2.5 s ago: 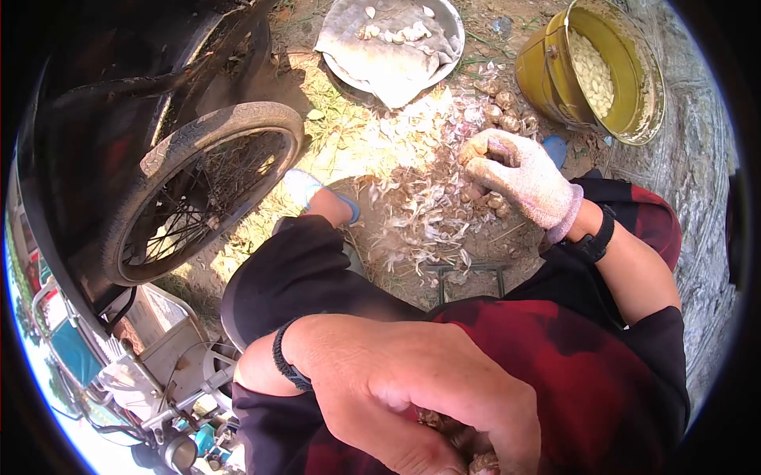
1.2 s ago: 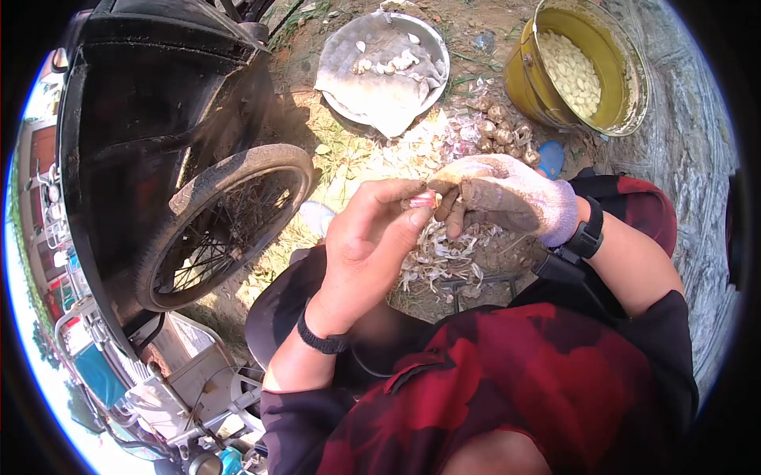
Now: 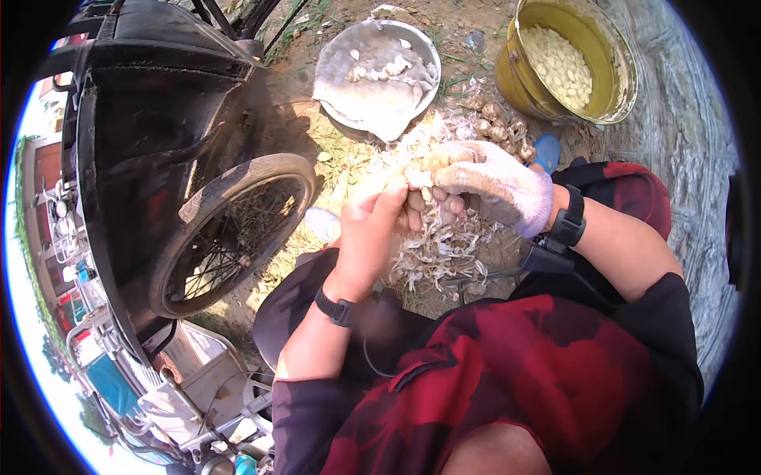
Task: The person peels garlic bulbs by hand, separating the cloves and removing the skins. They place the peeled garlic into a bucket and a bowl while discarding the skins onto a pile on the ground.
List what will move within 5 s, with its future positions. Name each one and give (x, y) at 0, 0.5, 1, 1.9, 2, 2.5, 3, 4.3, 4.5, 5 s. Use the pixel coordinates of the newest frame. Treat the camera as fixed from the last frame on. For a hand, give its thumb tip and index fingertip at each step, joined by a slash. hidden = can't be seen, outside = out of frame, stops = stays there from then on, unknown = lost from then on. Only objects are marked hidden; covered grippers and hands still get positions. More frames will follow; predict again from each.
garlic clove: hidden hidden hidden hidden hidden (432, 142) (413, 167) (417, 171) (418, 174) hidden
left hand: (403, 183)/(415, 176) (415, 187)/(400, 164) (432, 199)/(419, 201) (384, 83)/(386, 77) (370, 83)/(382, 82) (438, 165)/(402, 105) (431, 194)/(423, 163) (411, 192)/(416, 184) (403, 186)/(409, 179) (413, 194)/(416, 192)
right hand: (441, 180)/(436, 189) (444, 170)/(445, 160) (439, 187)/(437, 181) (456, 216)/(447, 200) (460, 220)/(458, 208) (443, 161)/(436, 164) (423, 172)/(425, 181) (435, 174)/(426, 166) (440, 169)/(425, 166) (544, 423)/(508, 432)

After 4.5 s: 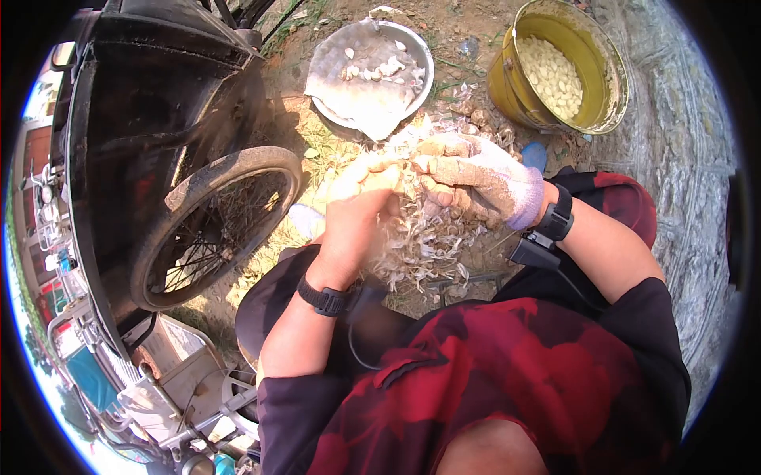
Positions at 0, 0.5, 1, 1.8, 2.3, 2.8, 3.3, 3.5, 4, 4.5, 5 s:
garlic clove: (411, 170) hidden hidden (429, 188) (417, 187) (416, 182) (423, 117) (404, 77) hidden hidden hidden
left hand: (394, 182)/(400, 176) (404, 191)/(406, 189) (411, 190)/(410, 191) (413, 200)/(421, 197) (407, 198)/(415, 213) (401, 199)/(412, 206) (388, 202)/(394, 207) (389, 198)/(395, 176) (400, 204)/(394, 213) (412, 203)/(404, 184) (395, 179)/(397, 163)
right hand: (434, 166)/(418, 162) (544, 410)/(509, 419) (559, 380)/(517, 388) (438, 196)/(431, 183) (434, 188)/(423, 172) (428, 186)/(414, 176) (427, 101)/(412, 109) (419, 102)/(419, 85) (407, 185)/(401, 182) (408, 188)/(406, 194) (413, 153)/(393, 167)

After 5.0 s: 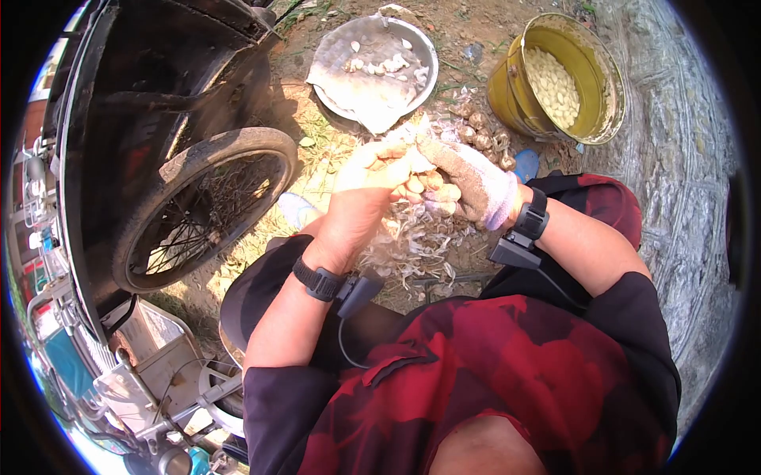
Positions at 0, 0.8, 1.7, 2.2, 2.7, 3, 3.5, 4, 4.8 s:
garlic clove: (414, 152) (413, 155) (398, 145) (415, 129) (429, 149) (418, 157) (419, 154) (431, 160) (429, 136)
left hand: (407, 164)/(408, 149) (407, 171)/(405, 160) (391, 151)/(393, 132) (401, 128)/(403, 117) (424, 170)/(424, 158) (412, 170)/(417, 160) (415, 167)/(421, 162) (418, 176)/(420, 164) (394, 174)/(396, 170)
right hand: (425, 141)/(403, 154) (422, 169)/(408, 163) (397, 173)/(404, 162) (448, 123)/(419, 125) (439, 145)/(427, 142) (426, 162)/(422, 148) (427, 158)/(415, 157) (433, 176)/(429, 152) (434, 128)/(415, 139)

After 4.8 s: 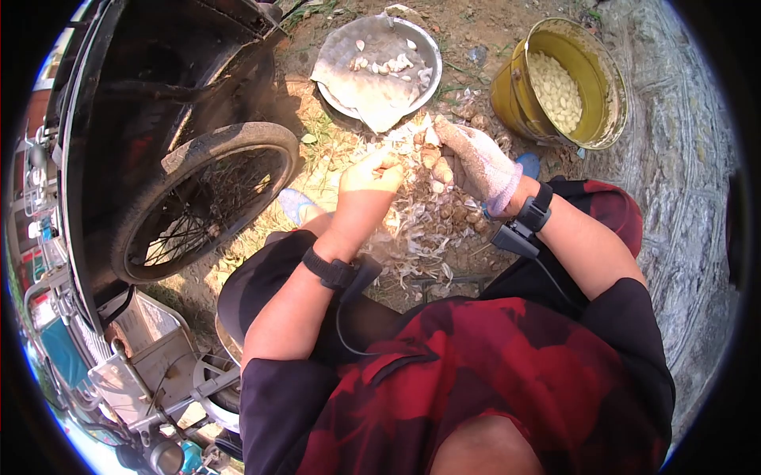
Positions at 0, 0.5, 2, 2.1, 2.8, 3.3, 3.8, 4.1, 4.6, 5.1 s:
garlic clove: (430, 135) (423, 132) (411, 135) (400, 86) hidden hidden hidden hidden hidden hidden
left hand: (395, 172)/(397, 168) (410, 161)/(410, 159) (394, 167)/(396, 170) (384, 158)/(394, 168) (377, 172)/(365, 115) (399, 171)/(400, 143) (399, 167)/(398, 156) (389, 172)/(392, 160) (393, 166)/(396, 152) (402, 164)/(398, 150)
right hand: (435, 127)/(416, 138) (432, 117)/(421, 135) (426, 126)/(399, 133) (409, 99)/(401, 93) (400, 145)/(385, 151) (404, 172)/(395, 170) (414, 161)/(406, 153) (416, 165)/(407, 158) (420, 159)/(412, 157) (419, 167)/(413, 160)

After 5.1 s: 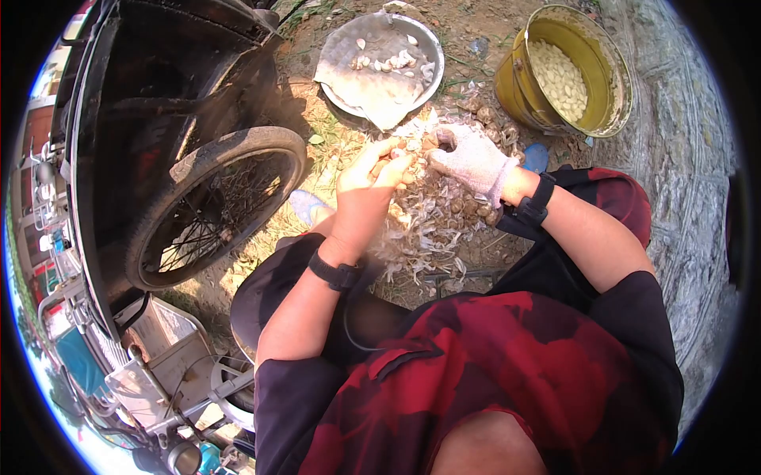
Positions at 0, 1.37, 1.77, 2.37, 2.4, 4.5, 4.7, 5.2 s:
whole garlic bulb: hidden hidden hidden (452, 199) (454, 199) (405, 107) (420, 124) (434, 135)
left hand: (405, 162)/(401, 148) (395, 69)/(365, 54) (406, 201)/(406, 185) (453, 209)/(454, 201) (455, 209)/(456, 201) (394, 118)/(396, 90) (426, 136)/(408, 101) (445, 156)/(432, 117)
right hand: (423, 164)/(418, 157) (460, 128)/(439, 140) (474, 146)/(464, 139) (546, 101)/(537, 130) (546, 100)/(537, 131) (505, 113)/(486, 121) (461, 166)/(457, 162) (463, 133)/(448, 127)

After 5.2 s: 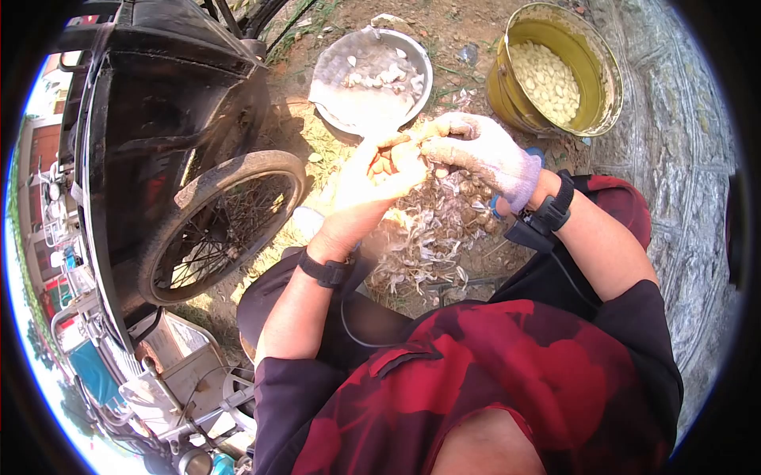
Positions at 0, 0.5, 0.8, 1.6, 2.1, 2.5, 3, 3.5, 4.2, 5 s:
whole garlic bulb: (405, 156) (380, 126) (411, 153) (407, 159) (410, 156) (406, 165) (407, 169) (411, 154) (402, 166) (402, 171)
left hand: (417, 174)/(405, 137) (380, 137)/(373, 113) (415, 166)/(403, 121) (369, 164)/(369, 145) (407, 166)/(405, 159) (374, 163)/(372, 151) (396, 163)/(396, 160) (382, 173)/(380, 166) (406, 187)/(396, 147) (407, 191)/(393, 157)
right hand: (430, 152)/(419, 146) (431, 202)/(433, 191) (428, 159)/(398, 137) (426, 163)/(403, 147) (420, 178)/(410, 145) (425, 178)/(406, 146) (413, 184)/(398, 148) (428, 159)/(411, 145) (423, 164)/(412, 153) (423, 155)/(417, 153)

